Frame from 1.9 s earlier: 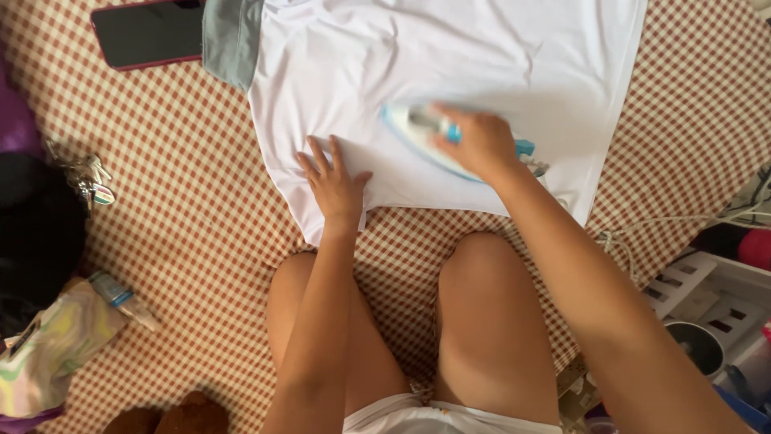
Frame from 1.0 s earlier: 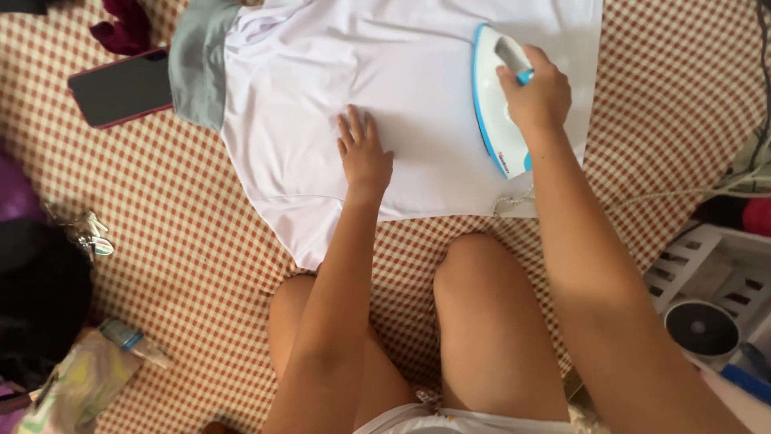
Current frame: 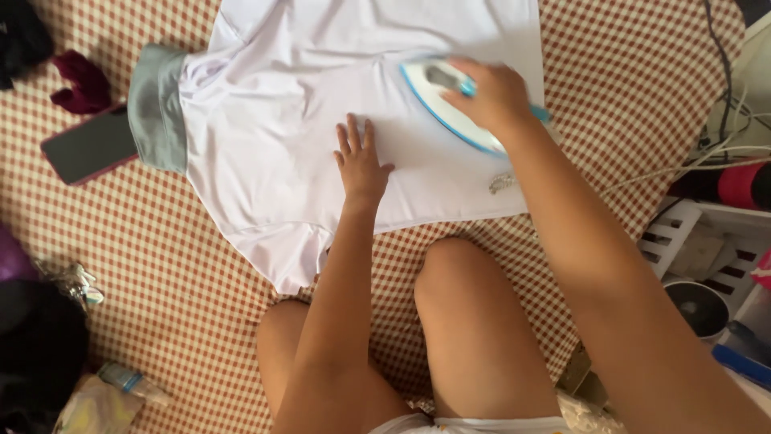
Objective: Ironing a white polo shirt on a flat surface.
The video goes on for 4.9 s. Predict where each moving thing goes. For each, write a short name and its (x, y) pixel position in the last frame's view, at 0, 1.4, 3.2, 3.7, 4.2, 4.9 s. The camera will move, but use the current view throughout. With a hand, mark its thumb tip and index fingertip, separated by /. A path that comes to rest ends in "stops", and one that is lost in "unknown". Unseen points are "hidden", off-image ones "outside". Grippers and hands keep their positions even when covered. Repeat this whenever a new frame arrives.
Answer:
white and blue iron: (467, 106) (616, 162) stops
white polo shirt with grey collar: (367, 108) (367, 123) (353, 185) (367, 181) (376, 176) (391, 172)
left hand: (390, 169)/(367, 122) (278, 244)/(266, 241) (262, 163)/(257, 157) (244, 154)/(235, 160) (267, 134)/(263, 118) (284, 143)/(256, 108)
right hand: (443, 94)/(452, 59) (523, 195)/(528, 207) unknown

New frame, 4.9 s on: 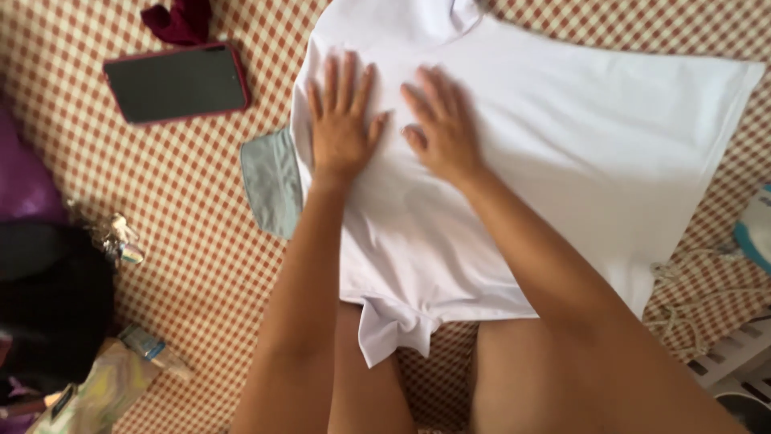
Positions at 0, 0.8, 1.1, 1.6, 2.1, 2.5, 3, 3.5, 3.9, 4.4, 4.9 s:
white and blue iron: (757, 229) (757, 229) (757, 229) (769, 198) (574, 210) (342, 225) (338, 218) (336, 223) (334, 211) (450, 164) (400, 135)
white polo shirt with grey collar: (500, 175) (482, 173) (487, 184) (487, 184) (460, 183) (454, 184) (449, 174) (456, 171) (456, 160) (456, 180) (468, 168)
left hand: (381, 113)/(360, 64) (292, 135)/(271, 119) (372, 149)/(367, 120) (243, 160)/(210, 155) (236, 152)/(244, 160) (240, 164)/(254, 160) (238, 157)/(255, 159) (236, 155)/(254, 156) (234, 152)/(252, 151) (266, 124)/(238, 106) (278, 111)/(271, 119)
right hand: (411, 123)/(413, 86) (368, 129)/(397, 54) (545, 109)/(563, 91) (768, 219)/outside unknown

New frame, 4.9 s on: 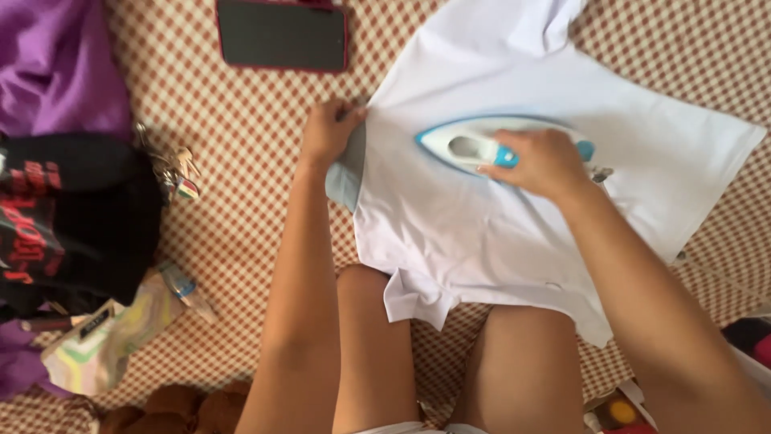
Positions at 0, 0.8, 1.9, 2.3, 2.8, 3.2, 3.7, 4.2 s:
white and blue iron: (500, 147) (473, 123) (491, 107) (480, 116) (450, 94) (455, 107) (455, 123) (474, 124)
white polo shirt with grey collar: (524, 187) (528, 180) (538, 174) (537, 184) (526, 183) (534, 185) (530, 185) (533, 191)
left hand: (366, 110)/(355, 115) (369, 118)/(370, 124) (372, 80)/(362, 84) (371, 126)/(362, 131) (367, 132)/(366, 140) (365, 132)/(365, 139) stops
right hand: (485, 158)/(507, 131) (451, 155)/(471, 131) (468, 128)/(498, 121) (456, 123)/(486, 112) (437, 107)/(468, 97) (434, 120)/(462, 111) (431, 155)/(449, 130) (444, 152)/(469, 134)

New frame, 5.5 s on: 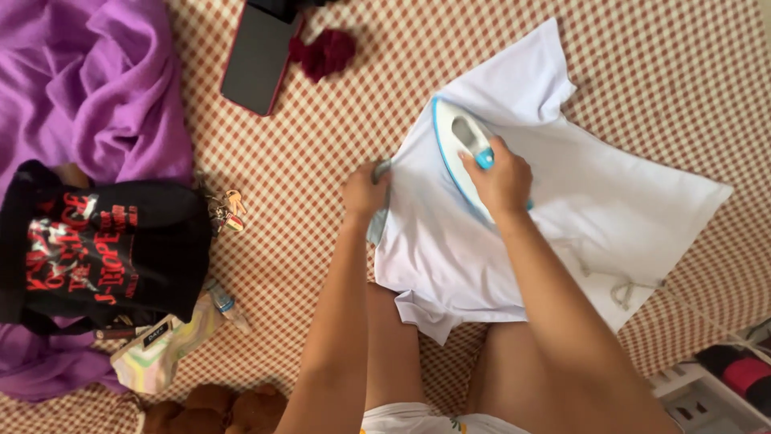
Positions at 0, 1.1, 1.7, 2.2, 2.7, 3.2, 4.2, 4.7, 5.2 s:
white and blue iron: (475, 159) (573, 181) (579, 162) (596, 163) (564, 158) (546, 181) (447, 147) (445, 139) (512, 203)
white polo shirt with grey collar: (524, 217) (542, 231) (546, 233) (541, 237) (523, 236) (536, 232) (505, 214) (509, 211) (510, 204)
left hand: (390, 173)/(381, 162) (439, 76)/(431, 77) (433, 77)/(426, 82) (428, 80)/(421, 80) (422, 83)/(416, 82) (413, 140)/(395, 131) (359, 133)/(359, 132) (351, 139)/(346, 135) (352, 127)/(348, 126)
right hand: (455, 163)/(477, 149) (548, 206)/(560, 189) (555, 183)/(572, 165) (572, 183)/(588, 167) (541, 180)/(555, 157) (520, 189)/(538, 168) (425, 161)/(447, 138) (422, 147)/(448, 128) (493, 210)/(517, 197)

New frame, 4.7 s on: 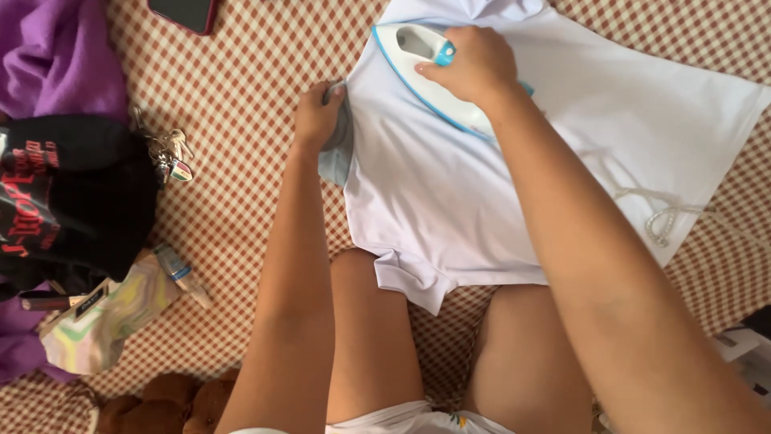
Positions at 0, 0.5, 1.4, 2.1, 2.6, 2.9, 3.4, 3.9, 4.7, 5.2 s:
white and blue iron: (443, 75) (522, 147) (580, 128) (581, 84) (659, 143) (657, 137) (652, 164) (660, 121) (630, 94) (713, 135)
white polo shirt with grey collar: (518, 157) (520, 155) (530, 144) (530, 144) (530, 144) (530, 144) (500, 148) (546, 144) (535, 153) (515, 149)
left hand: (342, 90)/(337, 87) (344, 79)/(340, 80) (462, 72)/(480, 32) (467, 69)/(478, 30) (525, 77)/(540, 29) (536, 61)/(543, 23) (627, 67)/(627, 57) (616, 14)/(612, 11) (500, 18)/(492, 20) (498, 27)/(494, 13)
right hand: (418, 84)/(446, 62) (501, 156)/(527, 141) (571, 117)/(602, 114) (568, 74)/(596, 69) (640, 149)/(672, 144) (631, 152)/(660, 143) (629, 173)/(646, 169) (645, 112)/(669, 127) (601, 98)/(627, 96) (693, 138)/(712, 129)

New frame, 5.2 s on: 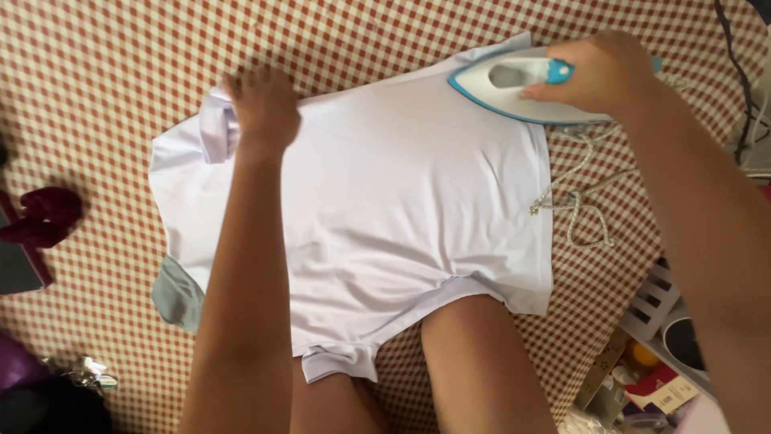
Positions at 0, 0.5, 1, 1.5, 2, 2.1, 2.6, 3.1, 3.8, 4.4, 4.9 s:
white and blue iron: (545, 84) (550, 118) (547, 163) (485, 133) (486, 140) (473, 121) (519, 196) (456, 120) (520, 123) (532, 131) (462, 115)
white polo shirt with grey collar: (355, 205) (366, 208) (342, 226) (340, 234) (356, 225) (354, 227) (350, 212) (347, 204) (353, 208) (346, 211) (362, 194)
left hand: (288, 98)/(280, 88) (347, 96)/(342, 93) (486, 59)/(477, 57) (427, 34)/(420, 44) (367, 115)/(357, 123) (370, 106)/(362, 115) (373, 83)/(367, 96) (370, 76)/(369, 89) (367, 79)/(366, 89) (343, 105)/(332, 103) (325, 100)/(306, 71)
right hand: (523, 101)/(546, 76) (537, 153)/(551, 118) (531, 185)/(558, 168) (470, 126)/(498, 127) (469, 142)/(498, 135) (461, 117)/(492, 113) (504, 210)/(526, 188) (439, 117)/(470, 114) (507, 113)/(535, 118) (524, 121)/(548, 130) (447, 114)/(478, 99)

